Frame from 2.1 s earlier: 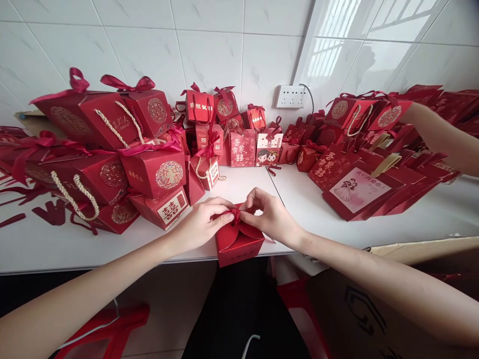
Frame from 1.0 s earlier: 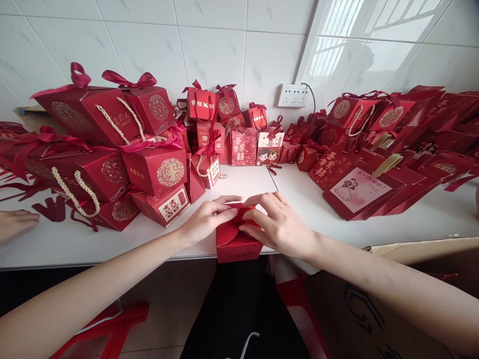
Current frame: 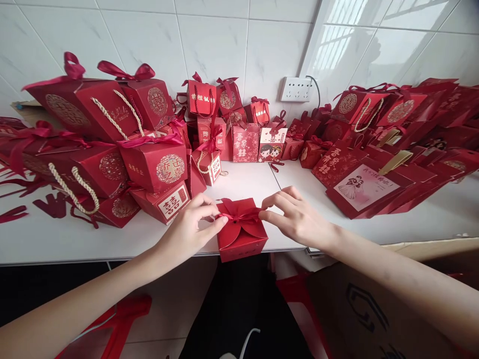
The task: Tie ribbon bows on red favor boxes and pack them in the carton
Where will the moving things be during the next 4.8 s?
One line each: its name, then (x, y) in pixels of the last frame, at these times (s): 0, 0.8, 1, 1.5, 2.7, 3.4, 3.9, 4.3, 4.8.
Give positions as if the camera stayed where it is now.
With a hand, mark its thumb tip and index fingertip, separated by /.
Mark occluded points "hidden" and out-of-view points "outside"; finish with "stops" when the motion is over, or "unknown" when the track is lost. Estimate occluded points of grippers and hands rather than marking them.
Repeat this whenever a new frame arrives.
red favor box with petal lid and ribbon: (241, 229) (244, 232) (243, 232) (241, 233) (247, 237) stops
left hand: (226, 216)/(221, 223) (232, 217)/(218, 229) (229, 214)/(215, 230) (223, 219)/(209, 230) (241, 215)/(237, 221) (246, 222)/(249, 223) (246, 222)/(249, 223) (245, 223)/(255, 217) (246, 220)/(254, 212)
right hand: (272, 210)/(259, 215) (250, 210)/(271, 232) (248, 217)/(265, 228) (257, 218)/(266, 225) (233, 203)/(232, 203) (230, 199)/(227, 204) (263, 220)/(273, 235) (266, 202)/(270, 206) (259, 208)/(281, 225)

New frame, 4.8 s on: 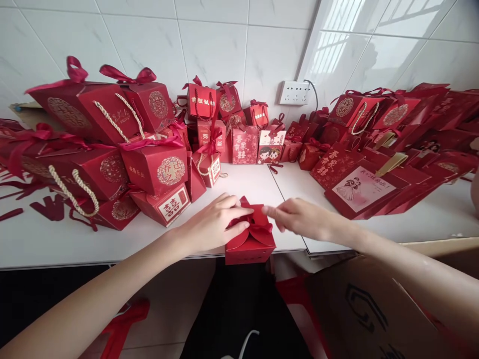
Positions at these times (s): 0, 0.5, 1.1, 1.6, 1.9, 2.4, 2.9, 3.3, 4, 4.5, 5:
red favor box with petal lid and ribbon: (249, 236) (249, 233) (248, 233) (250, 234) (245, 232) (232, 225) (243, 231) (261, 215) (360, 229) outside outside
left hand: (247, 222)/(254, 214) (234, 222)/(222, 236) (230, 225)/(216, 232) (229, 231)/(222, 227) (224, 227)/(213, 203) (222, 216)/(217, 202) (224, 237)/(223, 218) (237, 210)/(235, 209) (375, 286)/(415, 306) (398, 261)/(405, 245) (383, 282)/(387, 272)
right hand: (260, 210)/(282, 227) (262, 225)/(278, 231) (269, 223)/(276, 224) (278, 220)/(278, 224) (280, 225)/(268, 219) (268, 236)/(268, 215) (254, 255)/(255, 194) (273, 239)/(278, 189) (358, 263)/(478, 224) outside outside

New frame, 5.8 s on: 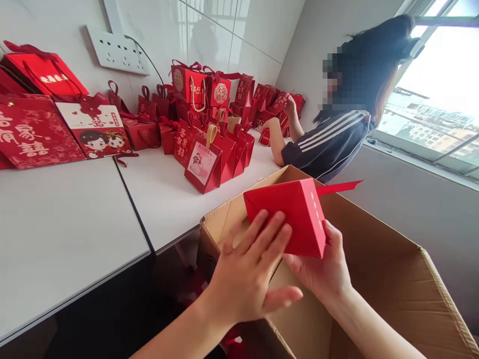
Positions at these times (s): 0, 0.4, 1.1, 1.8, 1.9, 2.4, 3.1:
red favor box with petal lid and ribbon: (288, 217) (302, 223) (265, 247) (269, 241) (274, 234) (261, 234) (230, 255)
left hand: (287, 278)/(271, 219) (261, 262)/(250, 218) (235, 238)/(235, 237) (230, 217)/(228, 222) (228, 220)/(228, 217) (225, 232)/(228, 221) (225, 234)/(229, 225)
right hand: (323, 217)/(303, 210) (343, 234)/(311, 208) (276, 268)/(295, 225) (281, 268)/(306, 223) (280, 259)/(296, 216) (263, 252)/(274, 223) (217, 275)/(229, 246)

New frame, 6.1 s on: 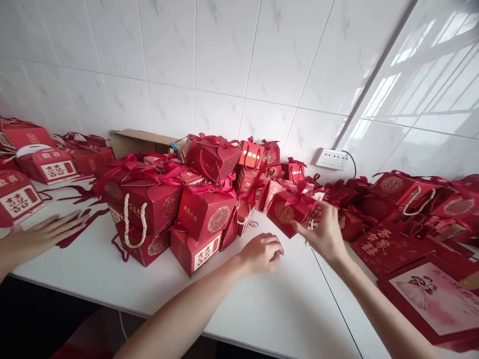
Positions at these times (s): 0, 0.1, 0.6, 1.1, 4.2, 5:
red favor box with gold emblem and gold rope: (288, 212) (284, 229) stops
red favor box with red cord handles: (215, 162) (215, 162) (211, 159) (301, 190) (251, 233) (251, 233)
red favor box with braided gold handles: (146, 207) (146, 207) (146, 207) (146, 207) (253, 171) (331, 225)
left hand: (277, 255)/(282, 259) (279, 259)/(284, 262) (276, 267)/(280, 268) (271, 254)/(275, 258) unknown
right hand: (291, 221)/(309, 203) (286, 233)/(299, 213) (218, 170)/(236, 145) (296, 201)/(341, 171) (257, 189)/(291, 157) (314, 232)/(341, 222)

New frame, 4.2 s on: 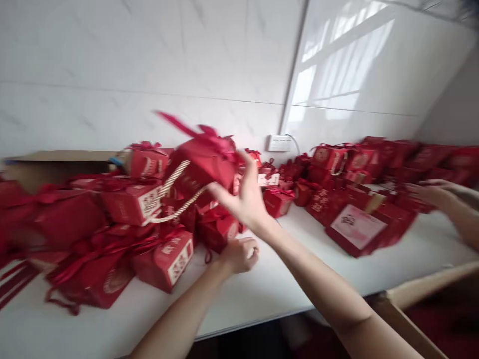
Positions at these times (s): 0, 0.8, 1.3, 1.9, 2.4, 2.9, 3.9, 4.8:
red favor box with red cord handles: (219, 229) (219, 229) (220, 232) (256, 274) (261, 279) (273, 289) (250, 273) (258, 279)
red favor box with braided gold handles: (202, 172) (284, 201) (310, 211) stops
right hand: (211, 187)/(236, 151) (276, 211)/(294, 196) (223, 237)/(234, 214) (283, 275)/(274, 257) (278, 296)/(283, 314) (334, 195)/(330, 201) (268, 232)/(281, 239) (281, 265)/(292, 278)

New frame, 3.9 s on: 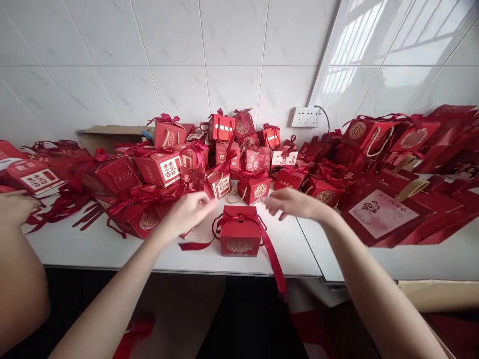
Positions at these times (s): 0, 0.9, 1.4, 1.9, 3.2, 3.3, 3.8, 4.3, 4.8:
red favor box with red cord handles: (240, 231) (248, 238) (248, 238) (248, 245) stops
left hand: (216, 201)/(208, 213) (226, 233)/(213, 249) (227, 230)/(216, 245) (227, 236)/(229, 235) (238, 224)/(239, 227) (236, 226)/(240, 229) (244, 227)/(243, 222) stops
right hand: (262, 201)/(275, 209) (269, 230)/(280, 243) (251, 225)/(248, 230) (251, 229)/(242, 229) (249, 229)/(262, 225) (249, 230)/(261, 226) (252, 228)/(257, 225) (255, 225)/(253, 230) (254, 232)/(250, 234)

